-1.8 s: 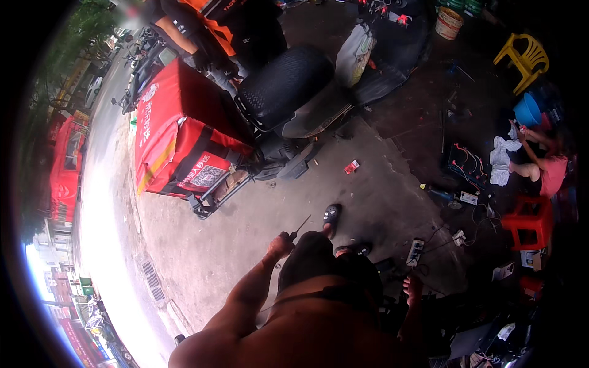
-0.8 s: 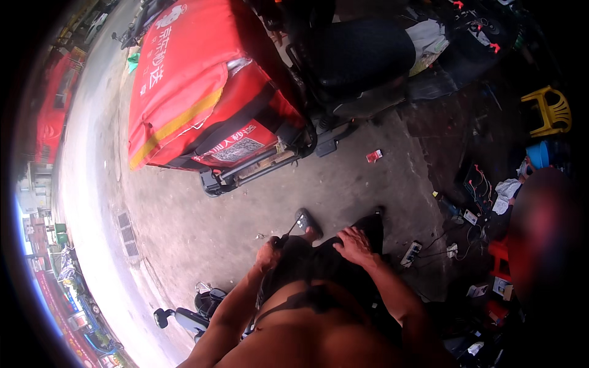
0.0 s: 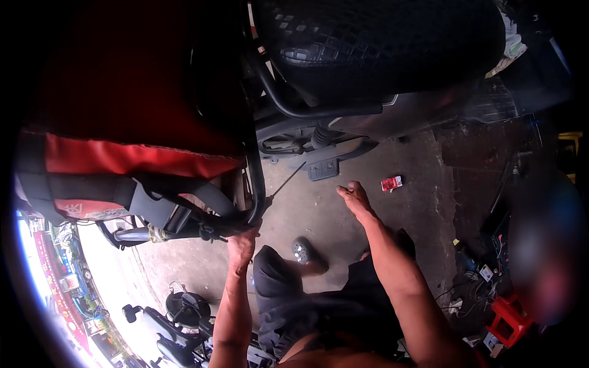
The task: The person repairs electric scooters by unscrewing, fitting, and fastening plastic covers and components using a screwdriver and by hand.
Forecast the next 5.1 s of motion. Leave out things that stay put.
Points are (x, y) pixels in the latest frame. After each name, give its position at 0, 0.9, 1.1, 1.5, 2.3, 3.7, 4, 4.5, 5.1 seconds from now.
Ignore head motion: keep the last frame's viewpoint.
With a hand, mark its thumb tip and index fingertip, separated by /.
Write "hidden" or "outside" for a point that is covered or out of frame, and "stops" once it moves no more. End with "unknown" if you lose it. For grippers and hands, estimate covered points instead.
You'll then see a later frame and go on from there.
long screwdriver with red and black handle: (273, 195) (249, 182) (254, 178) (261, 175) (276, 168) (267, 226) (241, 299) (186, 301) (117, 237)
left hand: (258, 221)/(255, 217) (206, 174)/(208, 172) (213, 164)/(217, 165) (230, 157)/(225, 150) (245, 147)/(251, 148) (261, 226)/(254, 226) (224, 298)/(230, 300) (197, 325)/(204, 325) (123, 258)/(126, 258)
right hand: (339, 189)/(349, 186) (329, 164)/(334, 160) (330, 162)/(334, 159) (331, 160)/(335, 157) (328, 164)/(334, 159) (334, 296)/(341, 289) (340, 308)/(346, 300) (297, 293)/(306, 287) (186, 274)/(197, 271)

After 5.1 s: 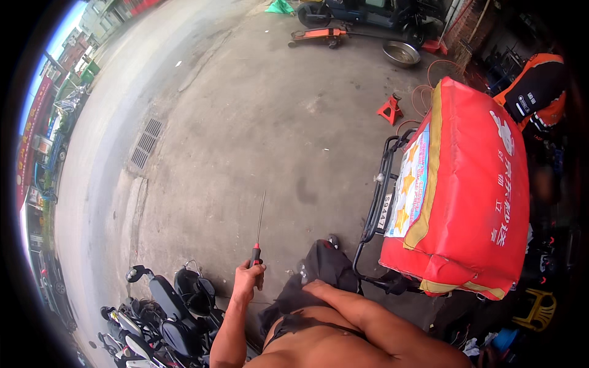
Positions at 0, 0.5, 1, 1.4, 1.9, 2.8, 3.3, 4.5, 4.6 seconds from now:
long screwdriver with red and black handle: (258, 239) (237, 196) (245, 114) (319, 59) (324, 61) (369, 29) (387, 40) (436, 124) (438, 129)
left hand: (264, 267)/(261, 265) (238, 207)/(234, 208) (246, 119)/(243, 120) (308, 66)/(305, 65) (321, 62)/(318, 61) (353, 31)/(352, 30) (368, 40)/(369, 38) (421, 115)/(423, 115) (423, 121)/(426, 122)
right hand: (303, 294)/(303, 292) (289, 223)/(286, 225) (308, 146)/(305, 151) (364, 116)/(364, 116) (412, 126)/(410, 127) (357, 103)/(352, 108) (395, 94)/(393, 99) (393, 123)/(389, 125) (394, 145)/(391, 147)

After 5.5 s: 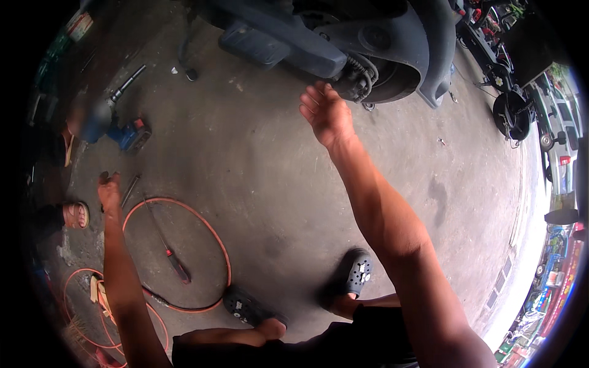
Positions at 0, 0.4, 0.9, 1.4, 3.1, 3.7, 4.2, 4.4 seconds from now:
long screwdriver with red and black handle: (169, 251) (169, 251) (169, 251) (181, 228) hidden hidden hidden hidden
left hand: (120, 177)/(112, 173) (134, 162)/(126, 160) (188, 163)/(184, 154) (215, 239)/(194, 226) outside outside outside unknown
right hand: (329, 85)/(316, 85) (346, 70)/(325, 64) (338, 75)/(322, 66) (283, 95)/(269, 102) (274, 68)/(268, 74) (271, 71)/(268, 75) (269, 70)/(265, 76) (265, 68)/(262, 75)

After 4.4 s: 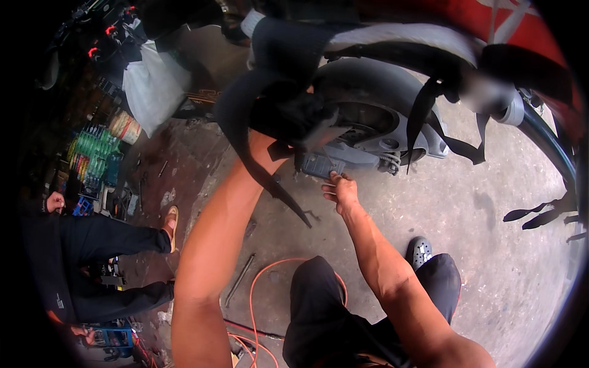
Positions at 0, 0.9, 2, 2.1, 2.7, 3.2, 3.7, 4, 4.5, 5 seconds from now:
long screwdriver with red and black handle: hidden hidden (329, 147) (338, 148) hidden hidden hidden hidden hidden (341, 154)
left hand: (321, 110)/(316, 104) (376, 76)/(365, 79) (338, 90)/(334, 74) (352, 96)/(354, 86) (347, 96)/(338, 86) (339, 103)/(333, 88) (337, 103)/(333, 83) (330, 102)/(327, 81) (374, 110)/(377, 74) (359, 105)/(356, 83)
right hand: (333, 172)/(331, 174) (329, 98)/(335, 93) (317, 98)/(316, 86) (326, 98)/(318, 91) (311, 103)/(317, 93) (314, 97)/(319, 86) (309, 106)/(319, 95) (291, 116)/(281, 96) (327, 122)/(323, 108) (333, 110)/(332, 95)

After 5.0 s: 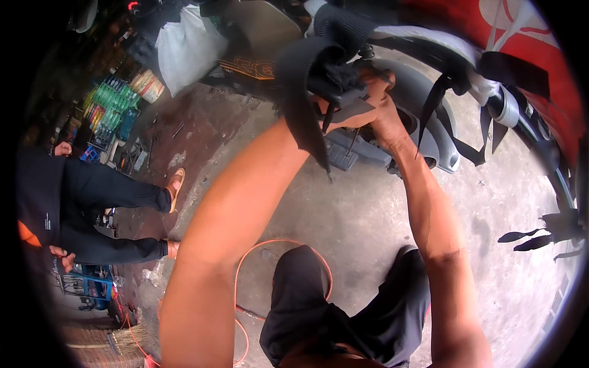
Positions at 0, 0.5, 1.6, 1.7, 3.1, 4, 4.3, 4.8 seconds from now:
left hand: (380, 99)/(381, 79) (366, 94)/(359, 72) (357, 87)/(356, 73) (356, 87)/(352, 80) (365, 70)/(358, 76) (358, 83)/(351, 79) (370, 87)/(358, 68) (379, 81)/(368, 82)
right hand: (354, 100)/(355, 87) (333, 103)/(335, 92) (329, 94)/(341, 81) (332, 91)/(343, 78) (331, 100)/(335, 86) (328, 96)/(324, 90) (346, 107)/(351, 96) (339, 107)/(341, 100)

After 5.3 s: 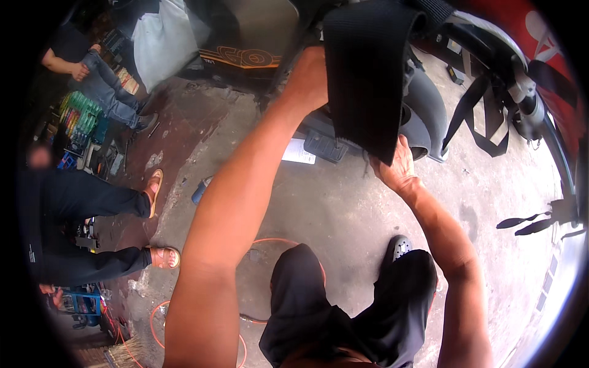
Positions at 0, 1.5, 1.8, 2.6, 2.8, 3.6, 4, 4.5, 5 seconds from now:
long screwdriver with red and black handle: hidden (337, 117) (349, 119) (356, 114) (350, 106) (337, 138) (336, 138) (341, 133) (338, 132)
left hand: (354, 74)/(351, 71) (347, 75)/(336, 86) (388, 73)/(382, 82) (399, 66)/(394, 83) (396, 47)/(383, 53) (378, 57)/(369, 46) (380, 60)/(370, 51) (373, 63)/(368, 56) (356, 62)/(353, 58)
right hand: (380, 154)/(378, 142) (365, 130)/(363, 122) (369, 133)/(367, 125) (376, 129)/(376, 125) (362, 128)/(366, 117) (343, 62)/(357, 59) (344, 67)/(356, 62) (343, 63)/(354, 55) (335, 61)/(338, 62)

